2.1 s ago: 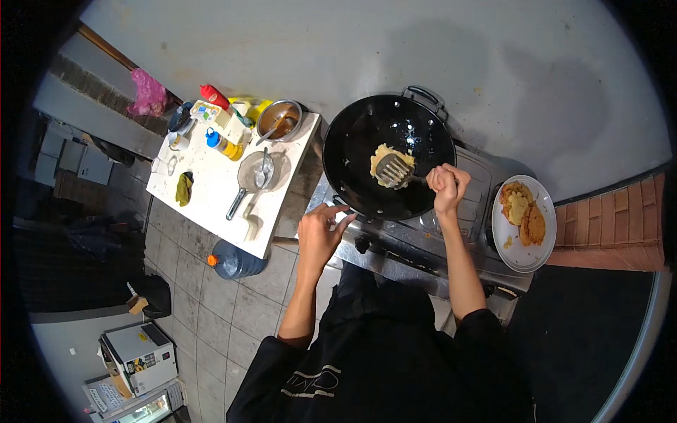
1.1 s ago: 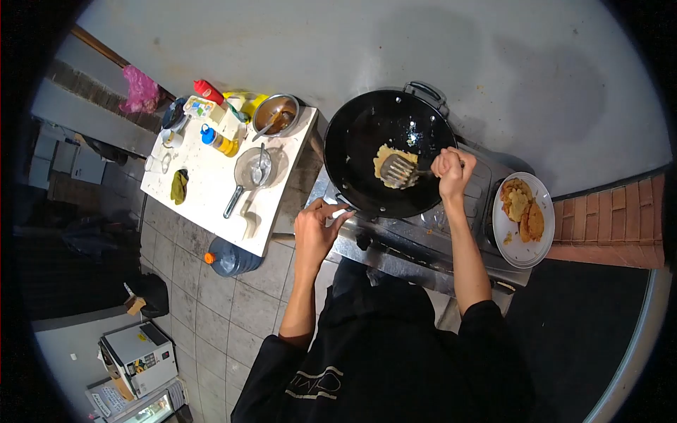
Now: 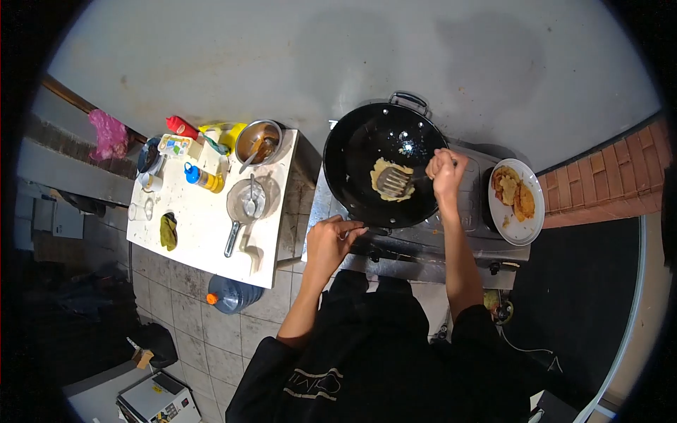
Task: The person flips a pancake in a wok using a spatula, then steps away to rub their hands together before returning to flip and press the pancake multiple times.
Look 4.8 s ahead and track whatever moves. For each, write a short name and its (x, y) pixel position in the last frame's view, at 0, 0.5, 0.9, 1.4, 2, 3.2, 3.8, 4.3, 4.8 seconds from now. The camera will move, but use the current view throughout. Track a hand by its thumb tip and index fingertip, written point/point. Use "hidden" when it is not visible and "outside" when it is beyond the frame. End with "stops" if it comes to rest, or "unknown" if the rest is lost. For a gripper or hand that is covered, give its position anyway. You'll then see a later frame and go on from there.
right hand: (434, 148)/(440, 169) (434, 149)/(439, 171) (439, 152)/(444, 173) (436, 150)/(443, 172) (446, 155)/(449, 179) (437, 154)/(436, 161) (458, 164)/(457, 189) (445, 161)/(447, 184) (443, 154)/(443, 175)

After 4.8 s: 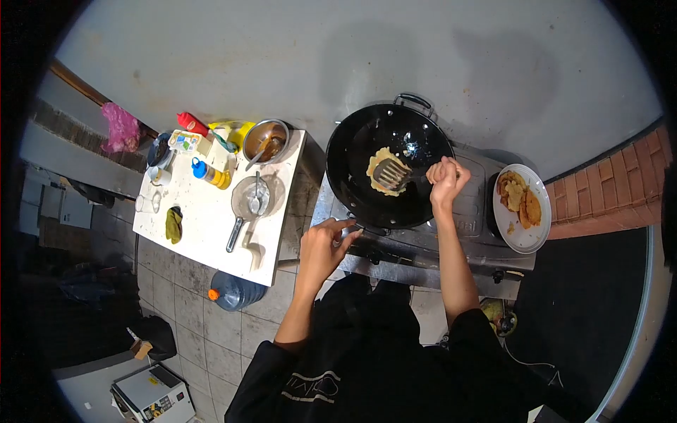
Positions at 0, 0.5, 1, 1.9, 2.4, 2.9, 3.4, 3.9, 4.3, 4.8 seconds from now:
slotted metal spatula: (409, 177) (421, 181) (434, 182) (432, 173) (423, 177) (415, 178) (422, 183) (413, 178) (419, 173) (424, 171)
right hand: (445, 155)/(445, 177) (453, 151)/(454, 174) (453, 141)/(454, 164) (460, 146)/(463, 170) (455, 152)/(458, 177) (441, 159)/(442, 181) (450, 162)/(452, 186) (436, 153)/(440, 176) (450, 144)/(452, 168) (452, 141)/(452, 164)

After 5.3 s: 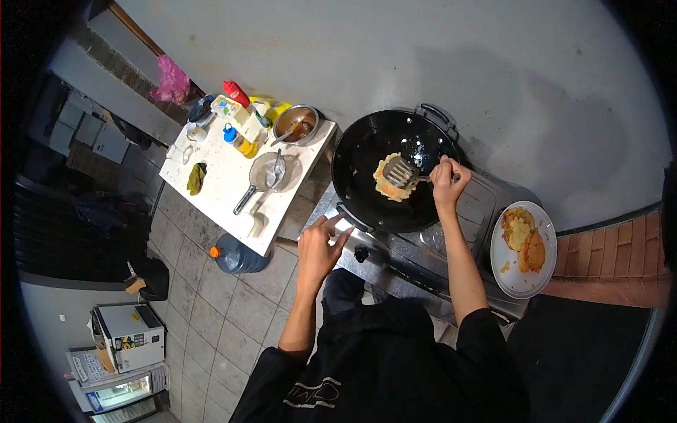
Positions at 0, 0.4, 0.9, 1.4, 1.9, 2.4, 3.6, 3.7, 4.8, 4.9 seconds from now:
slotted metal spatula: (416, 178) (422, 176) (418, 178) (414, 182) (448, 178) (432, 177) (422, 165) (421, 162) (421, 182) (414, 180)
pale golden pancake: (395, 177) (395, 177) (395, 177) (395, 177) (395, 177) (395, 177) (377, 168) (374, 167) (382, 173) (379, 170)
left hand: (352, 231)/(343, 216) (350, 226)/(341, 214) (351, 224)/(344, 214) (348, 218)/(344, 211) (337, 221)/(333, 214) (337, 228)/(328, 224) (332, 228)/(325, 223) stops
right hand: (443, 156)/(441, 177) (463, 163)/(460, 185) (442, 157)/(437, 177) (442, 165)/(436, 184) (461, 150)/(463, 172) (436, 133)/(441, 153) (443, 122)/(447, 147) (439, 117)/(442, 141) (454, 152)/(448, 175) (440, 154)/(437, 178)

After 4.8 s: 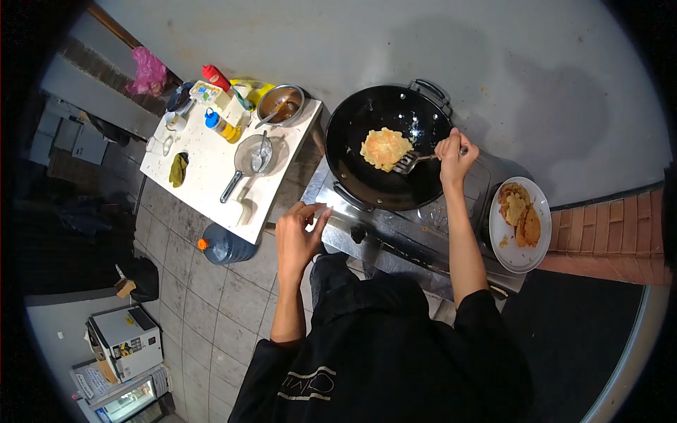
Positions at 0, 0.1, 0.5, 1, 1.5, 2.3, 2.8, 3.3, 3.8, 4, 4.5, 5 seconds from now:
slotted metal spatula: (420, 159) (413, 157) (408, 150) (435, 153) (407, 100) (429, 160) (409, 150) (400, 152) (422, 159) (439, 154) (431, 166) (407, 189)
pale golden pancake: (385, 149) (382, 146) (370, 138) (388, 165) (358, 147) (358, 147) (363, 126) (365, 127) (384, 136) (401, 129) (395, 139) (375, 164)
left hand: (329, 212)/(322, 205) (330, 212)/(322, 207) (325, 205)/(318, 198) (326, 209)/(321, 201) (308, 214)/(303, 207) (333, 199)/(328, 192) (327, 196)/(322, 189) (335, 199)/(331, 192) (326, 200)/(322, 193) (326, 203)/(322, 196) (319, 206)/(314, 198) (321, 207)/(316, 199)
right hand: (453, 128)/(447, 150) (439, 130)/(437, 154) (451, 124)/(446, 148) (451, 87)/(455, 108) (395, 26)/(403, 39) (455, 117)/(451, 141) (437, 123)/(430, 143) (434, 153)/(422, 153) (462, 160)/(450, 161) (470, 160)/(461, 161) (451, 185)/(445, 181) (419, 232)/(416, 225)

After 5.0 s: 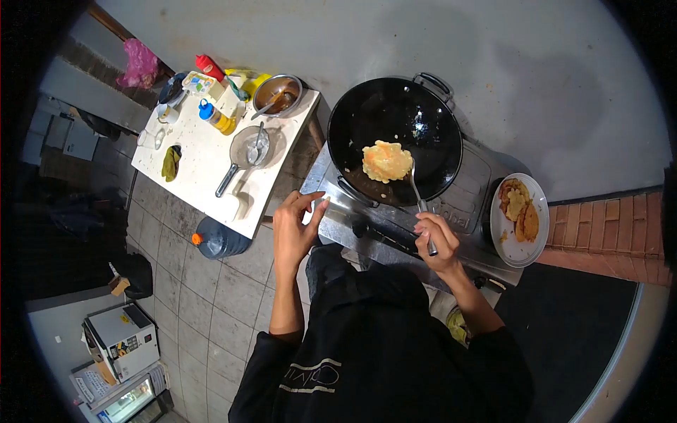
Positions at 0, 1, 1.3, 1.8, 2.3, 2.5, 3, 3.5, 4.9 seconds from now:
slotted metal spatula: (414, 185) (406, 177) (407, 181) (418, 175) (418, 162) (422, 155) (418, 159) (420, 160) (447, 195)
pale golden pancake: (386, 161) (384, 154) (378, 168) (385, 159) (397, 144) stops
left hand: (326, 203)/(321, 194) (325, 210)/(320, 202) (322, 211)/(316, 202) (338, 210)/(332, 201) (338, 208)/(332, 199) (342, 206)/(336, 197) (348, 207)/(344, 198) (355, 204)/(350, 195) (362, 202)/(354, 192)
right hand: (425, 228)/(422, 221) (405, 216)/(406, 208) (412, 228)/(412, 221) (448, 175)/(443, 176) (435, 162)/(433, 166) (443, 153)/(439, 156) (442, 155)/(437, 161) (442, 153)/(435, 160) (465, 228)/(471, 215)

